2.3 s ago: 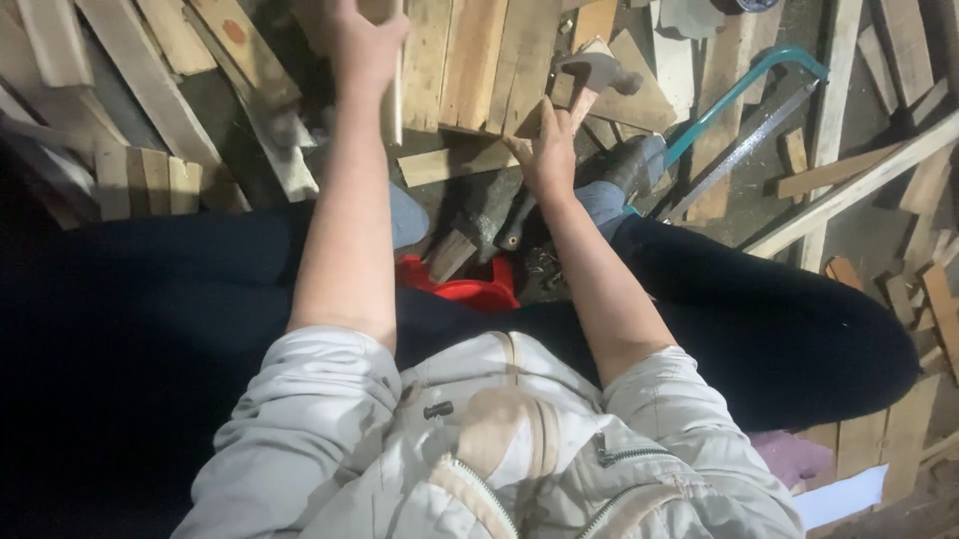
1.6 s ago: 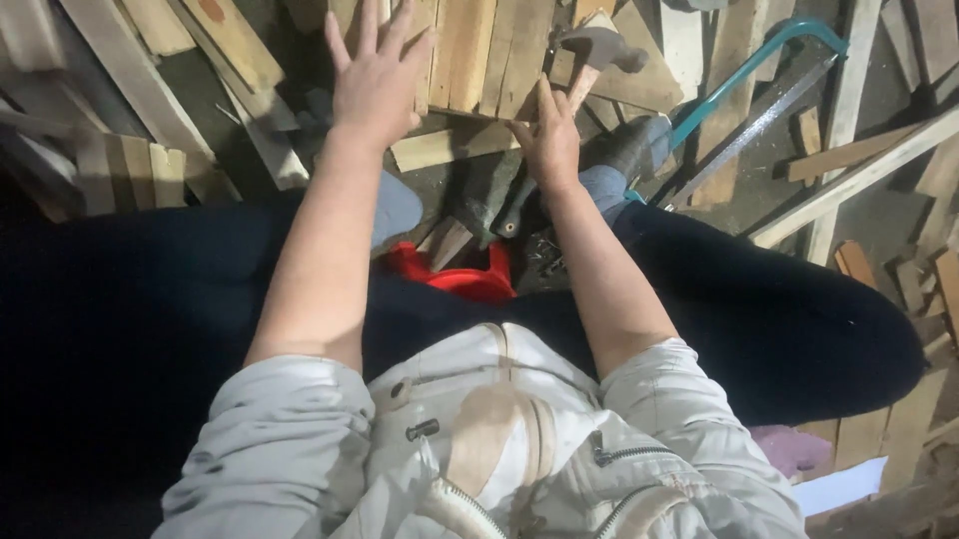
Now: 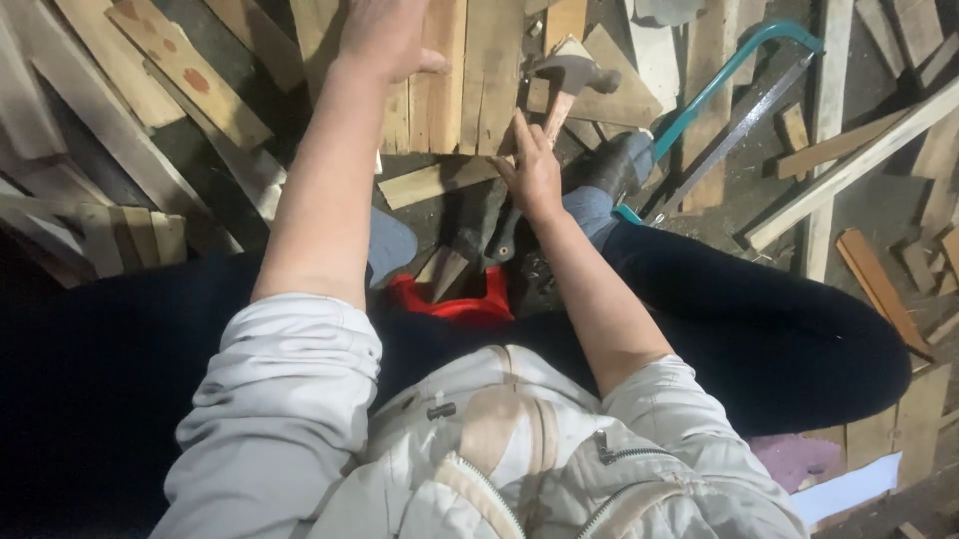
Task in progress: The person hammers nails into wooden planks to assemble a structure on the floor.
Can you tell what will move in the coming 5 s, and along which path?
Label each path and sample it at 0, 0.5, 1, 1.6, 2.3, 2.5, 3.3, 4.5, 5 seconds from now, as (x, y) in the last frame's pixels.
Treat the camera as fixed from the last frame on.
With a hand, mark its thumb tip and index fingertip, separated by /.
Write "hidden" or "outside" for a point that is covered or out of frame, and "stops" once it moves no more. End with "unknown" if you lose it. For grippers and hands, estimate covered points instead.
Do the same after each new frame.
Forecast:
right hand: (494, 161)/(517, 108) (494, 163)/(518, 107) (493, 159)/(516, 107) (493, 158)/(518, 108) (612, 99)/(614, 72) (719, 37)/(718, 24) outside outside outside

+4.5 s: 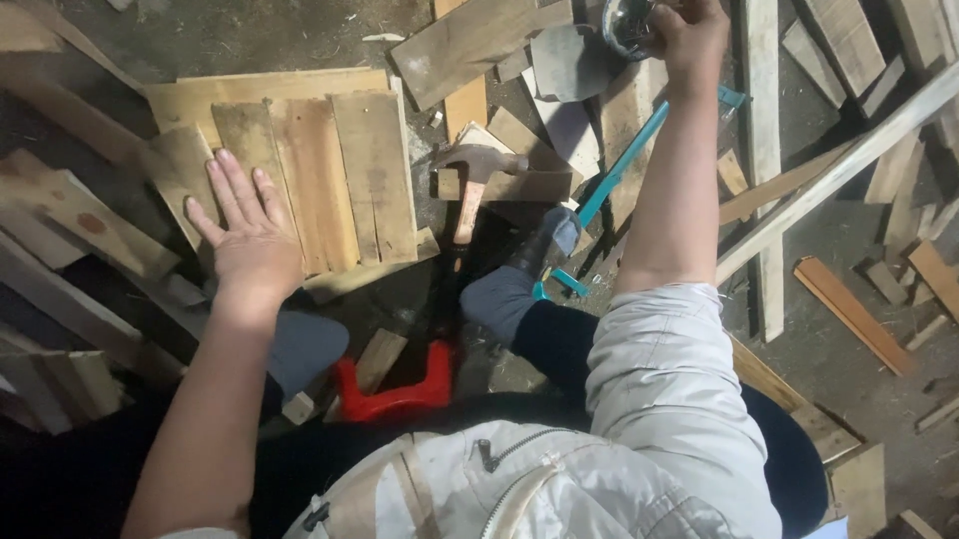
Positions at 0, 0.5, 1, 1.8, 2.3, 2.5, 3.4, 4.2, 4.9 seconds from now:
claw hammer: (474, 192) (474, 192) (474, 192) (474, 192) (476, 183) (487, 181) (310, 160) stops
small metal nail: hidden hidden (318, 174) (284, 123) (288, 119) (290, 119) hidden hidden hidden
left hand: (259, 249)/(256, 173) (287, 276)/(257, 168) (311, 186)/(296, 186) (290, 112)/(285, 124) (295, 114)/(292, 126) (287, 114)/(293, 129) (300, 176)/(273, 145) (330, 182)/(278, 140) (306, 193)/(285, 147)
right hand: (659, 8)/outside (469, 66)/(489, 55) (327, 166)/(342, 155) (473, 212)/(482, 199) (458, 238)/(483, 207) (461, 228)/(482, 206) (370, 242)/(312, 192) (375, 217)/(314, 186) (375, 221)/(321, 191)

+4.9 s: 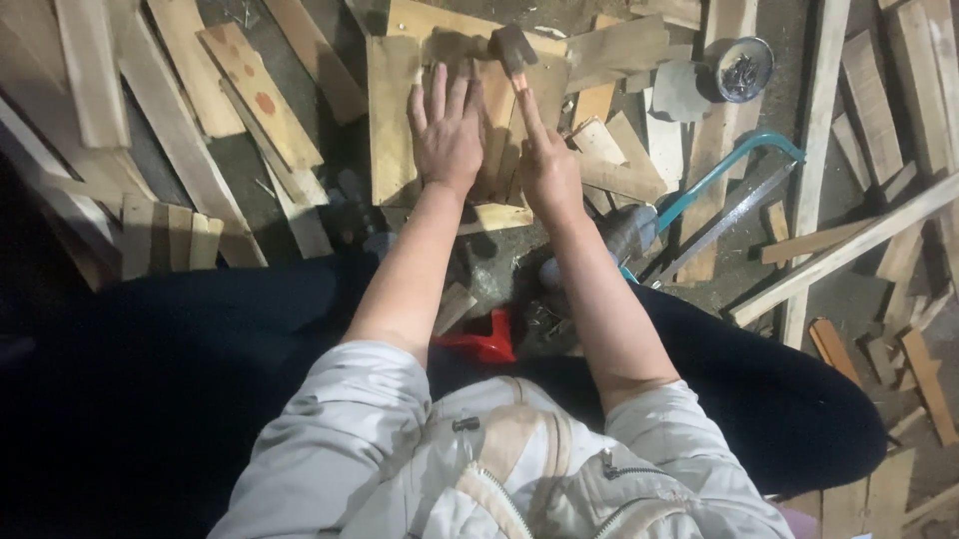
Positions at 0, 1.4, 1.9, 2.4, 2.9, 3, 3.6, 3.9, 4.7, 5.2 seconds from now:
claw hammer: (518, 79) (618, 135) stops
left hand: (474, 118)/(479, 73) (496, 107)/(480, 76) (511, 101)/(485, 70) (510, 103)/(485, 71) (500, 101)/(487, 74) stops
right hand: (535, 148)/(529, 97) (752, 71)/(747, 69) unknown

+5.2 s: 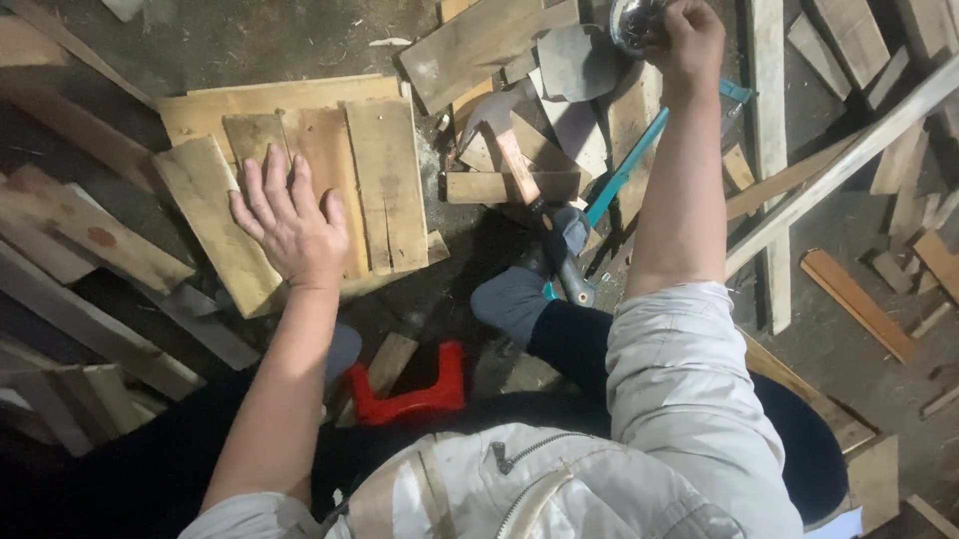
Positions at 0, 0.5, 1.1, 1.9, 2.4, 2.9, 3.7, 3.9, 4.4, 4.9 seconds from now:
claw hammer: (508, 145) (508, 145) (508, 145) (508, 145) (508, 145) (513, 145) (435, 263) (431, 267) (430, 267) (425, 272)
small metal nail: hidden hidden (425, 194) (340, 271) (347, 262) hidden hidden hidden hidden hidden
left hand: (328, 185)/(302, 160) (327, 185)/(303, 159) (318, 201)/(293, 169) (338, 273)/(332, 272) (341, 270)/(343, 274) (335, 274)/(343, 287) (356, 263)/(338, 253) (355, 268)/(351, 269) (347, 269)/(338, 265) (335, 266)/(323, 252)
right hand: (672, 9)/(667, 17) (652, 12)/(652, 14) (433, 179)/(433, 187) (337, 265)/(358, 273) (348, 265)/(357, 266) (531, 218)/(530, 210) (426, 311)/(429, 297) (423, 312)/(437, 301) (426, 316)/(431, 301) (425, 320)/(430, 304)

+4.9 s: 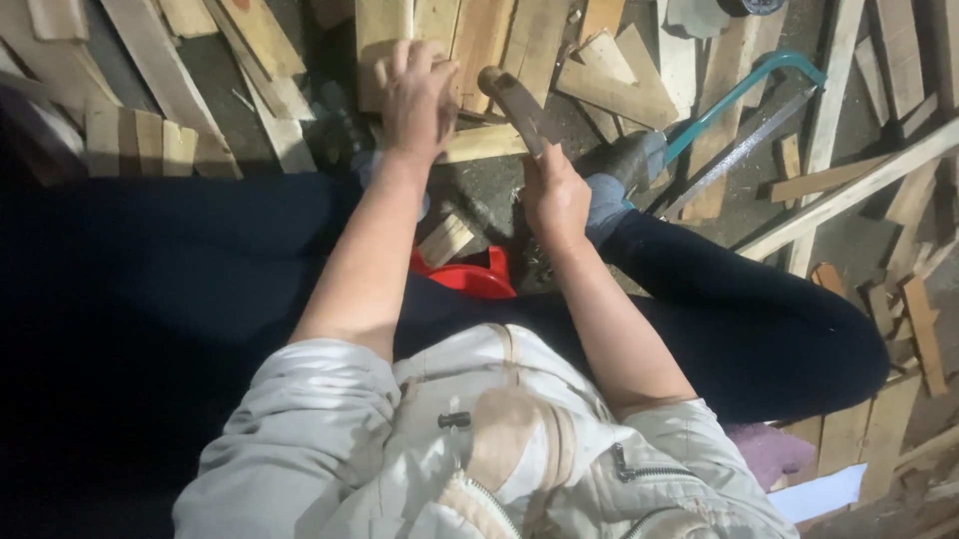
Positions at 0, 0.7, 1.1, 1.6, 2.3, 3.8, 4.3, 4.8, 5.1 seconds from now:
claw hammer: (530, 129) (515, 132) (520, 134) (554, 132) (551, 124) (593, 108) (588, 87) (591, 68) outside
panel of nailed wooden planks: (458, 37) (458, 37) (458, 37) (458, 37) (458, 37) (458, 37) (449, 32) (440, 28) (434, 25)
left hand: (460, 87)/(460, 63) (439, 102)/(460, 79) (434, 95)/(456, 71) (465, 99)/(458, 76) (452, 84)/(464, 62) (400, 15)/outside unknown
right hand: (528, 161)/(540, 144) (515, 158)/(531, 150) (528, 169)/(519, 137) (541, 151)/(554, 131) (538, 151)/(553, 150) (553, 137)/(559, 143) (562, 98)/(576, 100) (569, 85)/(562, 99) outside

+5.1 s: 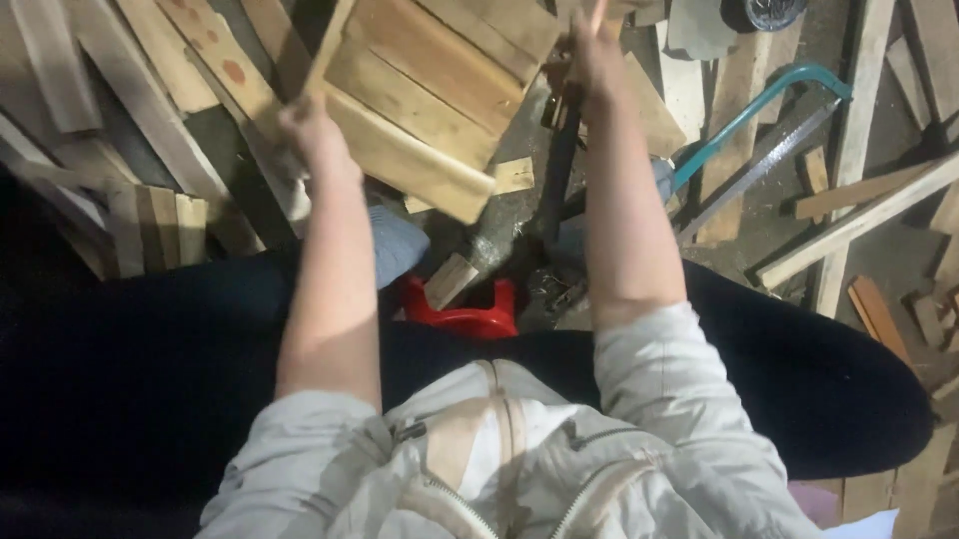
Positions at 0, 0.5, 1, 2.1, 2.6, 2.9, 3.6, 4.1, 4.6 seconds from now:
claw hammer: (598, 15) (645, 38) (588, 99) (554, 111) (556, 111) (557, 111) (610, 108) (655, 83) (661, 152)
panel of nailed wooden planks: (427, 82) (443, 96) stops
left hand: (312, 96)/(309, 100) (393, 72)/(366, 28) (464, 105)/(447, 47) (470, 103)/(450, 48) (474, 109)/(455, 54) (472, 103)/(454, 47) (467, 104)/(455, 43) (469, 106)/(453, 47) (300, 82)/(310, 69)
right hand: (572, 9)/(561, 37) (643, 33)/(607, 63) (581, 111)/(569, 117) (542, 155)/(571, 103) (551, 135)/(554, 123) (550, 147)/(565, 118) (585, 139)/(594, 127) (620, 130)/(665, 84) (656, 163)/(682, 145)

